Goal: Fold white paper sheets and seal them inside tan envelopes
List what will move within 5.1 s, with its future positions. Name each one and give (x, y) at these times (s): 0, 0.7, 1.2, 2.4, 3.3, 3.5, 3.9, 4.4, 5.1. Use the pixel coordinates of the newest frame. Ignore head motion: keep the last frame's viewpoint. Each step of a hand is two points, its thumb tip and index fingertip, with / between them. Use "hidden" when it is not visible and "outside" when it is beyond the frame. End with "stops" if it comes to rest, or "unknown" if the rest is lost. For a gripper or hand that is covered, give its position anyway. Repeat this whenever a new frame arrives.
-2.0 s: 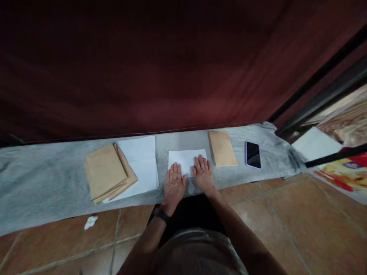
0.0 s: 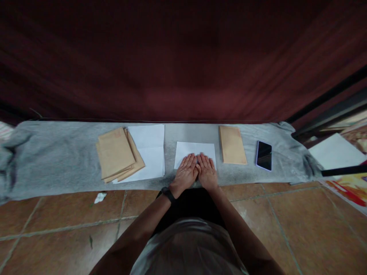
folded white paper sheet: (195, 156) (195, 156) (195, 156) (195, 156) (195, 156) (195, 156) (195, 157) (201, 147) (195, 159)
left hand: (196, 169)/(196, 158) (186, 160)/(182, 149) (193, 154)/(193, 145) (181, 155)/(175, 146) (179, 169)/(177, 159) (179, 164)/(176, 157) (180, 161)/(178, 156) (185, 160)/(185, 155) (180, 166)/(175, 155)
right hand: (198, 166)/(198, 156) (203, 163)/(208, 154) (195, 154)/(197, 145) (201, 168)/(205, 158) (206, 174)/(214, 164) (206, 174)/(214, 164) (203, 174)/(211, 163) (213, 157)/(203, 152) (202, 171)/(200, 163)

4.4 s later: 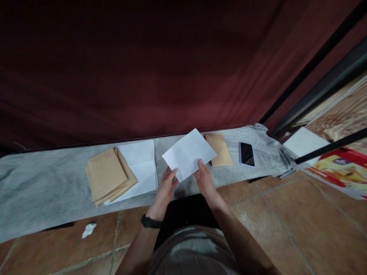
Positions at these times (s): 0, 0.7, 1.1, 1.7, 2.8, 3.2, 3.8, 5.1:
folded white paper sheet: (189, 154) (186, 167) stops
left hand: (175, 169)/(175, 165) (173, 176)/(166, 166) (191, 180)/(189, 169) (180, 176)/(178, 166) (177, 167)/(175, 158) (177, 167)/(176, 157) (178, 167)/(176, 158) (188, 162)/(189, 154)
right hand: (199, 161)/(191, 158) (193, 177)/(190, 170) (192, 180)/(189, 170) (192, 171)/(192, 161) (186, 165)/(186, 157) (186, 163)/(187, 155) (187, 181)/(185, 171) (191, 190)/(186, 181)

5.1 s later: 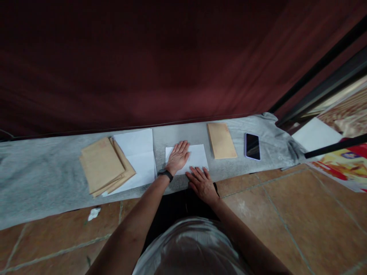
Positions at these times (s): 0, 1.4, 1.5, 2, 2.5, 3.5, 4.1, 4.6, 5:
left hand: (188, 154)/(189, 145) (189, 185)/(191, 173) (189, 185)/(191, 173) (186, 186)/(183, 170) (183, 182)/(178, 168) (182, 167)/(178, 155) (185, 158)/(183, 148) (181, 158)/(180, 149) (181, 158)/(177, 148)
right hand: (191, 183)/(186, 174) (193, 156)/(194, 148) (191, 161)/(193, 151) (195, 176)/(198, 164) (199, 177)/(203, 164) (187, 165)/(187, 155) (189, 164)/(190, 154) (186, 158)/(186, 150) (192, 155)/(195, 146)

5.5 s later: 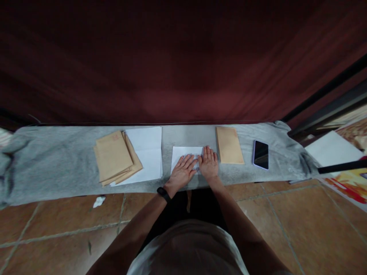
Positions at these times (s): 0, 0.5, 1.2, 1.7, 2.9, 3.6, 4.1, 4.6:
left hand: (194, 170)/(196, 160) (194, 177)/(196, 165) (189, 177)/(185, 163) unknown
right hand: (200, 157)/(205, 148) (195, 168)/(196, 157) (204, 177)/(208, 165) (202, 187)/(202, 173) (202, 169)/(209, 158) (199, 159)/(203, 149) stops

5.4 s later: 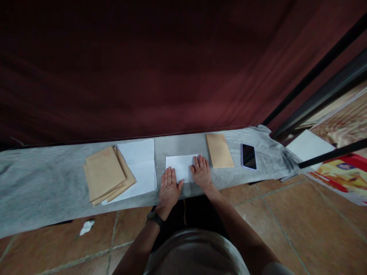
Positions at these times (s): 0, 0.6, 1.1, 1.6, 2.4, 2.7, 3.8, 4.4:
left hand: (181, 181)/(173, 170) (181, 182)/(175, 170) (190, 188)/(188, 175) (185, 196)/(180, 182) (196, 180)/(193, 169) (193, 167)/(189, 158) (178, 170)/(172, 162) (178, 179)/(169, 169)
right hand: (191, 167)/(194, 158) (193, 184)/(196, 172) (197, 186)/(201, 173) (197, 186)/(201, 173) (197, 189)/(197, 177) (196, 189)/(197, 176) (194, 163)/(198, 155) (202, 174)/(205, 167)

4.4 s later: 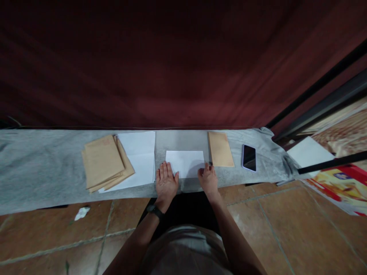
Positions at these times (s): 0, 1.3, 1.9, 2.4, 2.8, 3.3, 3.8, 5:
right hand: (202, 171)/(205, 165) (174, 185)/(173, 178) (193, 174)/(195, 164) (194, 175)/(196, 164) (195, 173)/(197, 164) (190, 162)/(191, 154) (194, 171)/(195, 162) (201, 185)/(190, 175)

